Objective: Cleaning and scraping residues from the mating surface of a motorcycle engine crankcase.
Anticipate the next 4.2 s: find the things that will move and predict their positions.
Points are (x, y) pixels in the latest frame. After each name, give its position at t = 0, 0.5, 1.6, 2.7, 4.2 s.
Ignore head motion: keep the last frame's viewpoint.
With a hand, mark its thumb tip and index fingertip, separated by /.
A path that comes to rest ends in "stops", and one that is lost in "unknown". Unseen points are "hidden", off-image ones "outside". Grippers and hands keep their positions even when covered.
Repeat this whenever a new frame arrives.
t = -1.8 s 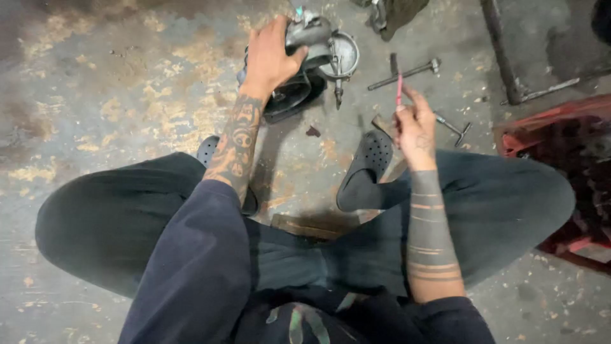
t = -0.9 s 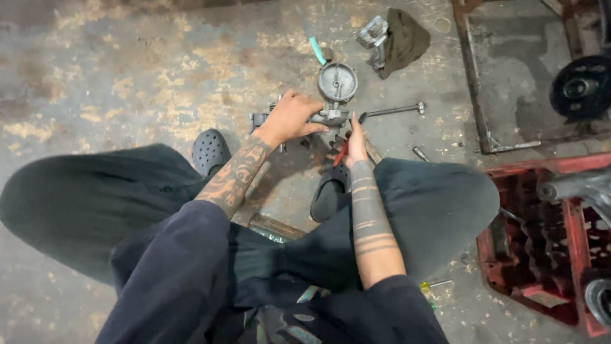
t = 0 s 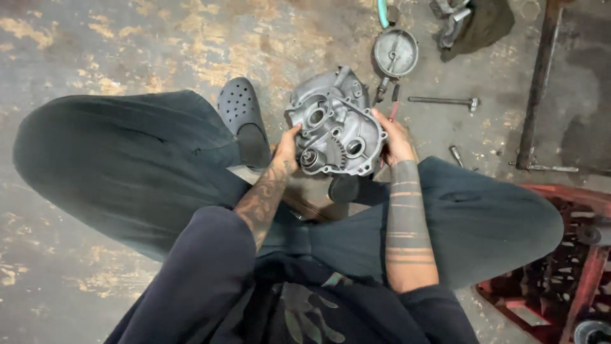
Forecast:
silver engine crankcase half: (332, 124) (339, 89) (420, 61) (413, 97) (408, 100)
small red-handled brush: (392, 113) (420, 105) (491, 142) (479, 190) (432, 86)
left hand: (302, 120)/(307, 130) (301, 77)/(287, 74) (380, 4)/outside (398, 63)/(382, 15) (392, 78)/(381, 16)
right hand: (376, 113)/(377, 120) (406, 108)/(406, 108) (447, 128)/(467, 154) (480, 173)/(443, 180) (444, 98)/(439, 98)

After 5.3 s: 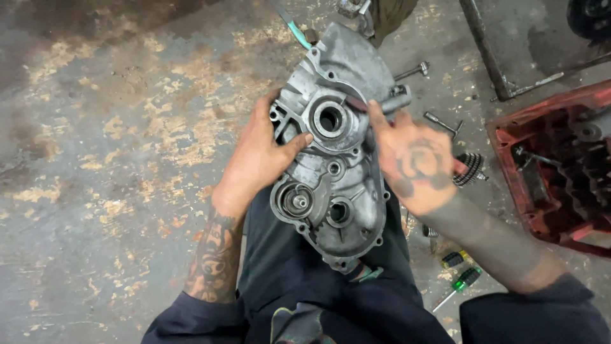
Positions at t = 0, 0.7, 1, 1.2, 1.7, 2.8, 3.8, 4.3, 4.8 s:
silver engine crankcase half: (336, 143) (333, 143) (335, 141) (331, 144) (334, 146) (334, 147) (192, 75) (195, 98) (209, 97)
small red-handled brush: (370, 111) (364, 133) (360, 138) (341, 132) (354, 127) (429, 42) (283, 52) (268, 101) (271, 109)
left hand: (310, 140)/(279, 94) (304, 138)/(272, 94) (309, 138)/(276, 92) (306, 140)/(274, 95) (306, 138)/(274, 93) (266, 173)/(244, 140) (131, 37)/(139, 25) (160, 65)/(166, 62) (183, 58)/(188, 56)
right hand: (390, 143)/(373, 108) (381, 159)/(365, 126) (374, 136)/(351, 124) (361, 139)/(336, 130) (373, 134)/(354, 119) (397, 57)/(409, 57) (264, 44)/(276, 53) (257, 96)/(260, 102) (262, 98)/(265, 100)

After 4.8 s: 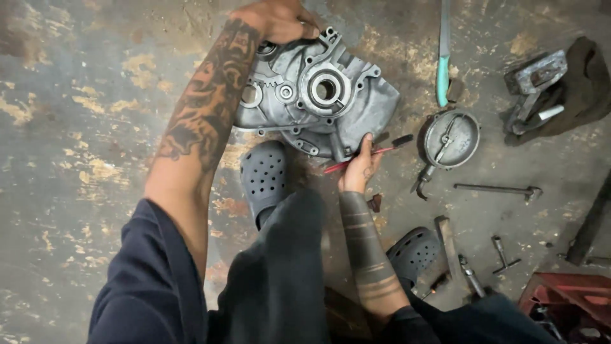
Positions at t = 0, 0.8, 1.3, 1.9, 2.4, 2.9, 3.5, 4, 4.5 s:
silver engine crankcase half: (307, 96) (289, 91) (278, 76) (281, 76) (284, 78) (284, 78) (286, 79) (287, 79) (276, 86)
small red-handled brush: (370, 154) (348, 152) (385, 107) (382, 56) (388, 42) (388, 37) (368, 43) (403, 23) (317, 91)
left hand: (313, 31)/(315, 25) (306, 32)/(304, 24) (314, 97)/(295, 42) (320, 104)/(291, 51) (321, 105)/(293, 52) (321, 106)/(293, 53) (321, 107)/(293, 55) (315, 104)/(296, 56) (242, 101)/(222, 64)
right hand: (370, 138)/(367, 135) (343, 139)/(343, 137) (387, 110)/(381, 124) (373, 57)/(380, 52) (369, 44)/(382, 48) (365, 47)/(377, 42) (348, 53)/(355, 48) (394, 23)/(397, 22) (315, 94)/(308, 84)

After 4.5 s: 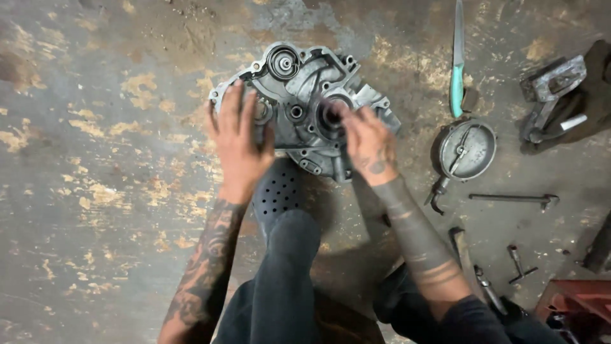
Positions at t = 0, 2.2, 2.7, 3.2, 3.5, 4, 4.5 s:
silver engine crankcase half: (307, 111) (304, 107) (300, 100) stops
small red-handled brush: (346, 115) (316, 69) (304, 134) (327, 138) (254, 120) (275, 140) (334, 142)
left hand: (271, 122)/(257, 89) (250, 140)/(243, 111) (234, 126)/(223, 107) (220, 127)/(202, 112) (214, 130)/(210, 117) (214, 134)/(206, 120) (200, 130)/(193, 119)
right hand: (344, 118)/(336, 107) (311, 65)/(312, 65) (365, 146)/(351, 127) (337, 147)/(325, 130) (255, 137)/(250, 127) (269, 144)/(268, 137) (321, 144)/(317, 134)

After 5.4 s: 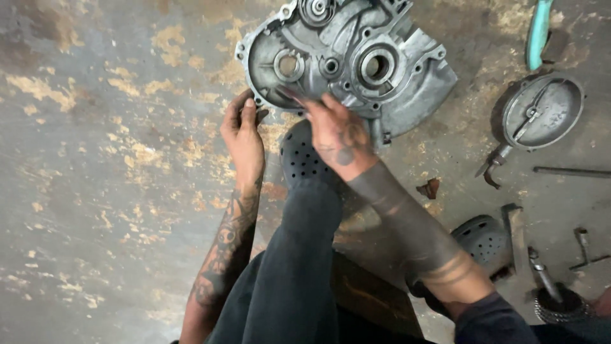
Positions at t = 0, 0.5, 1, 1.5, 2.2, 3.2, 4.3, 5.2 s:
silver engine crankcase half: (346, 63) (349, 65) (352, 66) (357, 64) (353, 67) (353, 60) (349, 53) (357, 53)
small red-handled brush: (307, 102) (363, 104) (359, 107) (361, 108) (295, 106) (310, 87) (306, 65) (333, 71)
left hand: (250, 100)/(250, 89) (254, 108)/(262, 84) (249, 105)/(266, 86) (243, 109)/(271, 67) (254, 100)/(239, 73) (256, 95)/(253, 78) (274, 90)/(267, 68) (284, 98)/(274, 78)
right hand: (304, 112)/(299, 103) (370, 119)/(362, 107) (367, 119)/(359, 104) (369, 122)/(362, 106) (300, 122)/(285, 106) (337, 144)/(337, 96) (347, 44)/(341, 42) (338, 73)/(336, 68)

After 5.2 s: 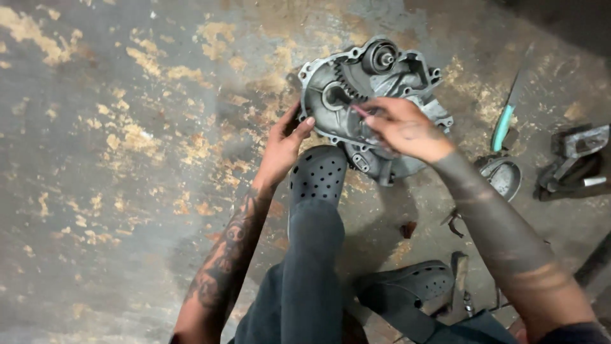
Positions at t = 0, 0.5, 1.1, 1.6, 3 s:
small red-handled brush: (365, 114) (377, 121) (361, 141) (351, 127) (454, 94)
left hand: (315, 121)/(304, 101) (306, 125)/(284, 85) (301, 122)/(286, 83) (303, 120)/(291, 82) (369, 115)/(356, 53)
right hand: (371, 117)/(365, 112) (367, 124)/(360, 108) (365, 141)/(367, 143) (351, 142)/(352, 137) (433, 83)/(437, 67)

